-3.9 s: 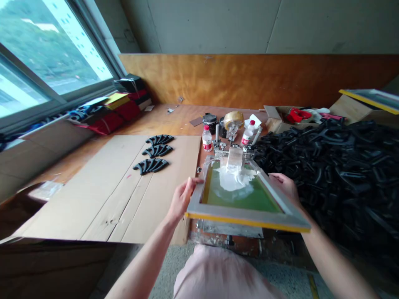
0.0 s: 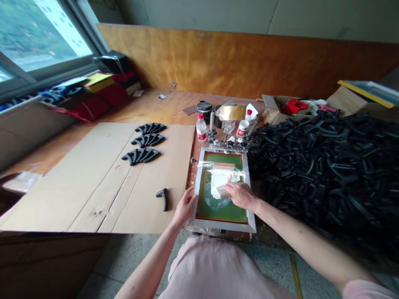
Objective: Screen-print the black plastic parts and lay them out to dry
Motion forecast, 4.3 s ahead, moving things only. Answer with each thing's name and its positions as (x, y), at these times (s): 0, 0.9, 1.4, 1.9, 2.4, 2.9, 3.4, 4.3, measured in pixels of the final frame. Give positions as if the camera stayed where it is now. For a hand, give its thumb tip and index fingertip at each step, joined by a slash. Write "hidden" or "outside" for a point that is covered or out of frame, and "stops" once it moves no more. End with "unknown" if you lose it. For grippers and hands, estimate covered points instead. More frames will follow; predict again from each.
yellow-edged screen printing frame: (223, 188) (238, 170) (248, 141) (248, 141) (248, 141) (229, 194) (222, 188) (230, 187)
wooden squeegee: (224, 191) (230, 142) (230, 142) (230, 142) (230, 142) (230, 142) (224, 191) (226, 155)
curved black plastic part: hidden (227, 191) (211, 199) (149, 204) (152, 204) (156, 203) stops
left hand: (197, 195)/(194, 188) (179, 155)/(193, 156) (213, 200)/(218, 203) (156, 200)/(158, 211) (175, 154)/(180, 156) (189, 189)/(194, 183) (198, 200)/(195, 192) (187, 183)/(194, 181)
right hand: (231, 191)/(225, 192) (258, 153)/(257, 154) (214, 198)/(218, 199) (262, 177)/(260, 175) (225, 190)/(218, 184) unknown

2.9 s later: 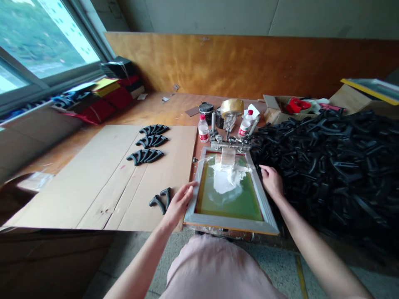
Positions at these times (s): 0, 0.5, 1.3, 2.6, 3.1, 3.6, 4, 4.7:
yellow-edged screen printing frame: (229, 189) (224, 186) (230, 184) (243, 137) (243, 137) (230, 186) (225, 186) (226, 186)
wooden squeegee: (228, 158) (226, 189) (228, 154) (228, 154) (228, 154) (228, 154) (225, 173) (227, 182)
curved black plastic part: hidden hidden hidden (263, 175) (224, 187) hidden hidden hidden
left hand: (192, 186)/(196, 182) (200, 198)/(198, 191) (189, 180)/(196, 179) (162, 205)/(157, 217) (187, 143)/(190, 146) (190, 182)/(196, 179) (200, 195)/(197, 188) (200, 194)/(198, 188)

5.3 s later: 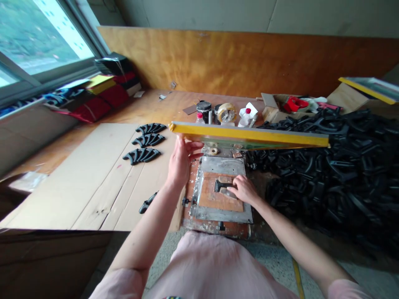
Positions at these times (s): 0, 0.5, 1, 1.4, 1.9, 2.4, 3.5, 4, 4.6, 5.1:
yellow-edged screen printing frame: (240, 139) (244, 137) (244, 137) (244, 137) (240, 146) (227, 187) (222, 186) (236, 158) (243, 136) (243, 136)
wooden squeegee: hidden hidden hidden hidden (226, 130) (226, 130) (224, 192) (227, 135) hidden hidden
curved black plastic part: (223, 186) (174, 205) (142, 211) stops
curved black plastic part: hidden hidden hidden (222, 185) (221, 186) hidden hidden (225, 187) (178, 206) (141, 220)
left hand: (181, 140)/(192, 138) (175, 203)/(179, 208) (154, 207)/(152, 217) (170, 164)/(172, 163) (180, 139)/(193, 149) (188, 188)/(194, 183) (196, 197)/(193, 191) (180, 142)/(191, 139) (184, 203)/(188, 205) (148, 215)/(154, 220)
right hand: (231, 183)/(236, 184) (242, 189)/(240, 191) (267, 188)/(259, 186) (229, 185)/(223, 184) (227, 186)/(221, 185) (249, 172)/(248, 170) (226, 192)/(219, 189) (244, 169)/(246, 171) (240, 197)/(236, 198) (272, 191)/(275, 195)

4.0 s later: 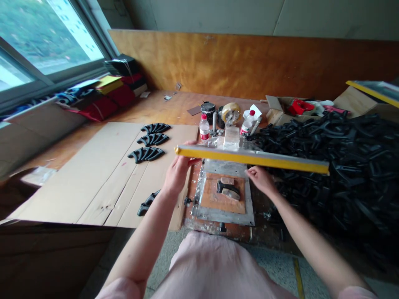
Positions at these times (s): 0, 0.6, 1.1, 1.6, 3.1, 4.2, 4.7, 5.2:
yellow-edged screen printing frame: (240, 159) (248, 137) (248, 137) (248, 137) (248, 137) (225, 187) (225, 187) (247, 136)
wooden squeegee: (232, 136) hidden hidden hidden hidden (230, 198) (226, 170) hidden
curved black plastic part: (170, 193) (170, 193) (170, 193) (172, 193) (148, 173) stops
curved black plastic part: (162, 198) (162, 198) (162, 198) (164, 195) (143, 171) stops
curved black plastic part: (154, 202) (154, 202) (154, 202) (155, 198) (136, 170) stops
curved black plastic part: (143, 209) (143, 209) (143, 209) (147, 205) (129, 172) stops
curved black plastic part: (227, 188) (180, 204) (143, 218) (141, 215) (121, 176) stops
curved black plastic part: hidden hidden hidden (253, 186) (225, 186) hidden hidden (226, 187)
left hand: (185, 142)/(196, 139) (187, 203)/(190, 204) (151, 213)/(156, 218) (170, 206)/(160, 203) (170, 147)/(174, 141) (198, 195)/(196, 189) (199, 195)/(195, 186) (183, 136)/(197, 137)
right hand: (247, 171)/(249, 173) (242, 198)/(239, 199) (275, 194)/(278, 198) (257, 189)/(253, 182) (238, 190)/(233, 188) (230, 195)/(228, 198) (223, 176)/(220, 165) (233, 187)/(239, 188)

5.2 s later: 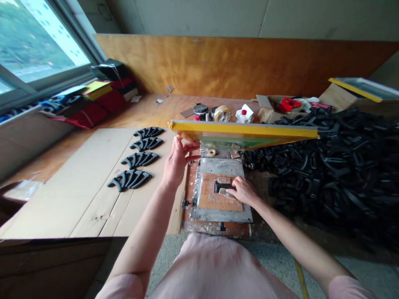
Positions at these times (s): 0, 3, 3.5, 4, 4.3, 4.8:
yellow-edged screen printing frame: (237, 135) (220, 188) (231, 180) (234, 182) (219, 188) (220, 188)
wooden squeegee: hidden (207, 160) (207, 160) (207, 160) (208, 166) (220, 192)
curved black plastic part: (223, 187) (164, 200) stops
left hand: (175, 139)/(190, 139) (195, 197)/(195, 191) (181, 171)/(192, 169) (183, 176)/(193, 177) (194, 193)/(191, 185) (195, 194)/(194, 189)
right hand: (229, 186)/(235, 186) (233, 158)/(231, 150) unknown

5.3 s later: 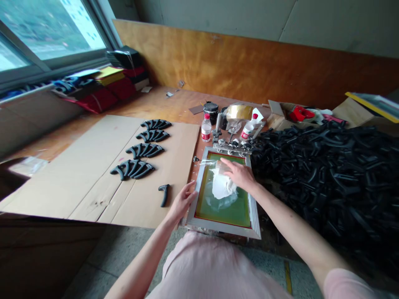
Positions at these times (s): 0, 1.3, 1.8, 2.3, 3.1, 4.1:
yellow-edged screen printing frame: (224, 190) (256, 142) (256, 142) (230, 191) (223, 188) (229, 190)
wooden squeegee: (224, 168) hidden hidden (229, 158) (228, 178) (231, 160)
curved black plastic part: hidden (270, 187) (223, 189) hidden hidden hidden
right hand: (226, 174)/(223, 162) (271, 191)/(272, 185) (226, 190)/(220, 187) unknown

